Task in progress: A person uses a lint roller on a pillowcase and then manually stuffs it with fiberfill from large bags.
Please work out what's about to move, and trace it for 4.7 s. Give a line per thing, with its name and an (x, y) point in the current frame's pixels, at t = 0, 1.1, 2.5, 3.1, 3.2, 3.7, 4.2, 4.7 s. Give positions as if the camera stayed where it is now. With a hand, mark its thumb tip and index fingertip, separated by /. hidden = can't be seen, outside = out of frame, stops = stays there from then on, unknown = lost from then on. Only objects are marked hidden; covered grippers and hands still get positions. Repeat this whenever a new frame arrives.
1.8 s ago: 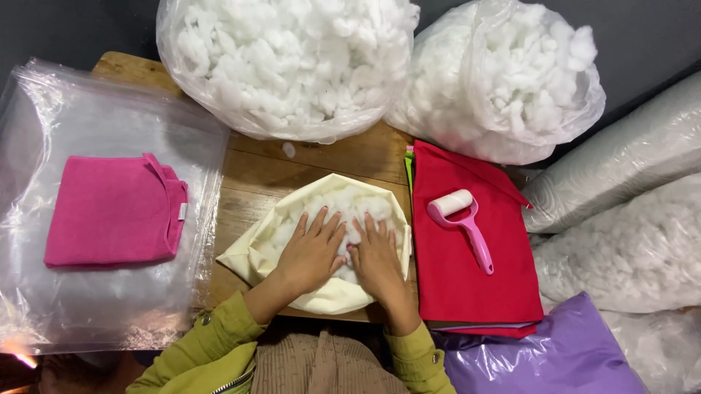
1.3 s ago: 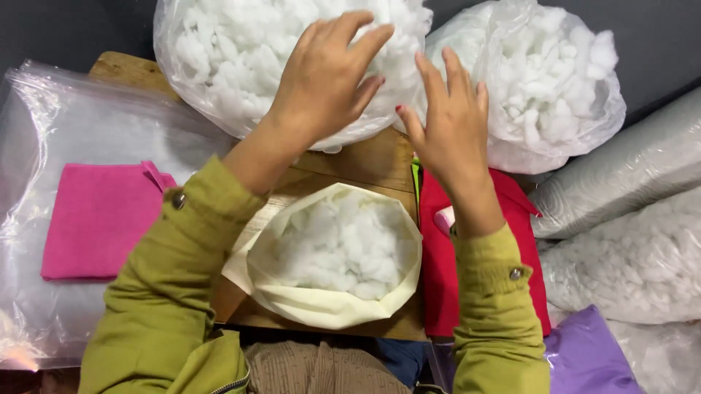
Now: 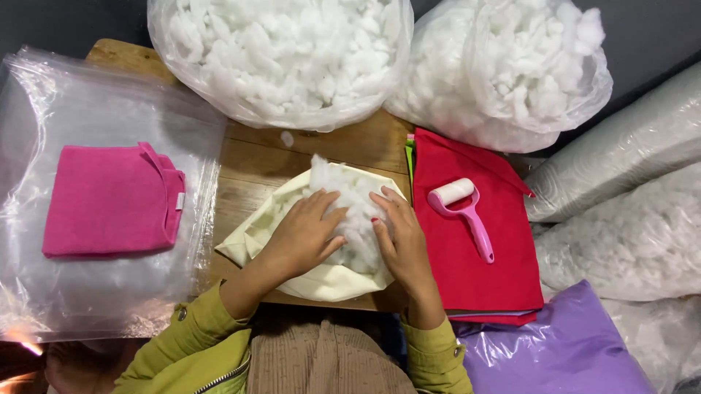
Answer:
left hand: (343, 240)/(347, 213) (343, 235)/(340, 190) (342, 251)/(345, 217) (359, 251)/(358, 251) (348, 246)/(346, 250) (330, 275)/(337, 235) (329, 260)/(329, 226) (329, 268)/(333, 204)
right hand: (373, 224)/(367, 198) (361, 227)/(363, 188) (343, 231)/(344, 204) (377, 260)/(383, 219) (393, 254)/(397, 228) (405, 226)/(407, 206) (347, 248)/(350, 219) (328, 224)/(328, 211)

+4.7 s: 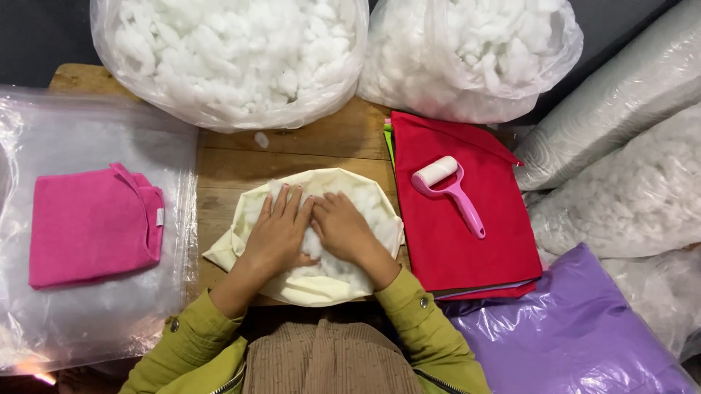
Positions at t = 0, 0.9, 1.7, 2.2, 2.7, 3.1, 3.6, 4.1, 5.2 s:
cream pillowcase: (313, 238) (313, 238) (313, 238) (313, 238) (314, 241) (317, 246) (316, 231) (324, 216) (324, 214)
left hand: (316, 264)/(312, 199) (332, 275)/(320, 195) (328, 276)/(315, 205) (320, 254)/(309, 206) (248, 241)/(250, 244) (257, 246)/(258, 250) (208, 219)/(204, 219) (219, 203)/(212, 203) (201, 178)/(191, 187)
right hand: (310, 220)/(309, 207) (339, 214)/(350, 176) (316, 234)/(316, 202) (336, 230)/(330, 199) (389, 230)/(387, 227) (385, 230)/(390, 215) (429, 222)/(425, 214) (441, 200)/(444, 196) (448, 174)/(454, 171)

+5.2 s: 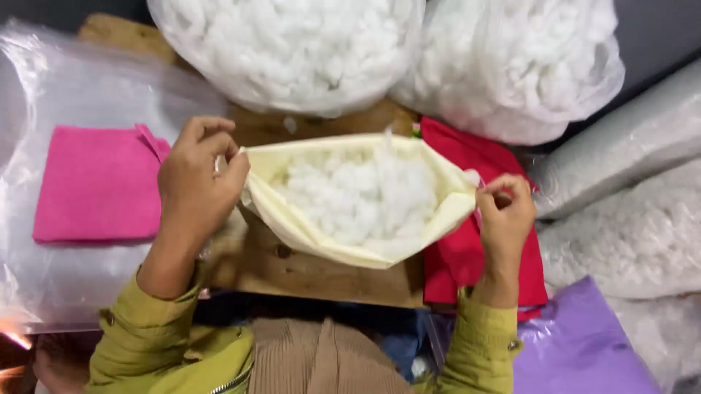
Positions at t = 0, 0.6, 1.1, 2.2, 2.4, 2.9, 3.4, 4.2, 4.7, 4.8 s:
cream pillowcase: (356, 201) (347, 181) (344, 175) (337, 248) (342, 260) (364, 242) (366, 227) (361, 195) (374, 189) (361, 201)
left hand: (240, 144)/(228, 152) (353, 245)/(351, 231) (362, 196)/(363, 189) (310, 161)/(308, 159) (297, 161)/(294, 165) (283, 179)/(292, 169) (266, 157)/(273, 147) (251, 187)/(258, 185) (235, 146)/(244, 154) (244, 162)/(247, 168)
right hand: (480, 181)/(487, 179) (403, 251)/(403, 237) (390, 198)/(388, 187) (383, 251)/(366, 235) (444, 235)/(437, 224) (472, 230)/(463, 224) (481, 187)/(481, 179) (476, 219)/(471, 206) (512, 223)/(504, 229) (486, 221)/(483, 228)

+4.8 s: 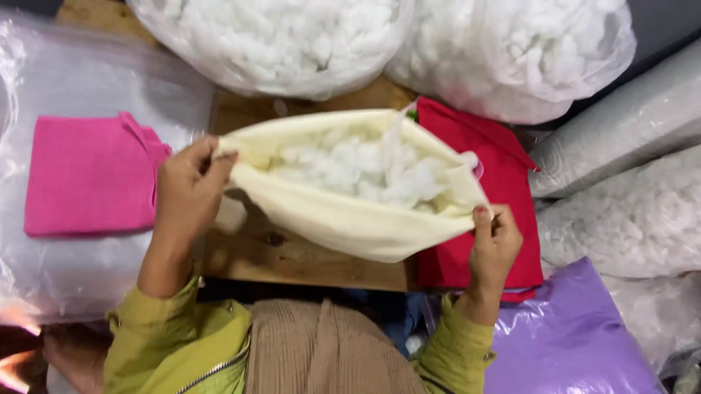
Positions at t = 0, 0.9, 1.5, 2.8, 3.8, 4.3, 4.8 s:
cream pillowcase: (353, 186) (362, 188) (343, 186) (347, 207) (353, 181) (355, 204) (361, 209)
left hand: (231, 147)/(235, 153) (272, 123)/(276, 121) (282, 119)/(280, 102) (253, 147)/(264, 152) (303, 137)/(297, 123) (312, 255)/(299, 245) (376, 154)/(372, 154)
right hand: (482, 204)/(478, 211) (475, 187)/(471, 191) (449, 222)/(445, 231) (444, 207)/(438, 218) (439, 166)/(436, 147) (408, 258)/(409, 252) (410, 174)/(408, 156)

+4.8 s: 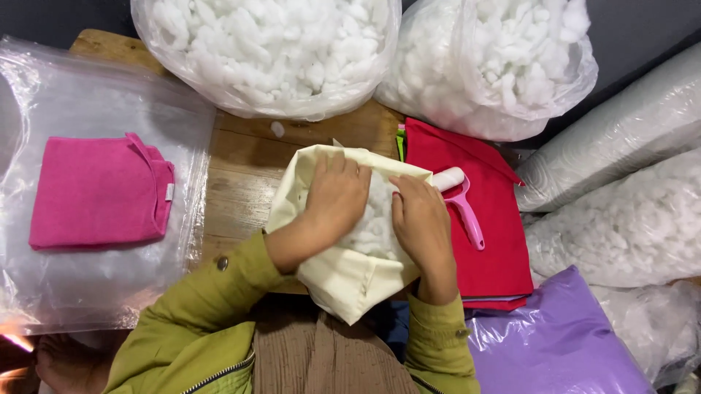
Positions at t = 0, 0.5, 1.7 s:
cream pillowcase: (353, 230) (352, 194) (355, 214)
left hand: (365, 179)/(362, 179) (314, 96)/(313, 105) (370, 174)/(364, 143)
right hand: (396, 196)/(394, 180) (395, 124)/(396, 121) (378, 169)/(386, 143)

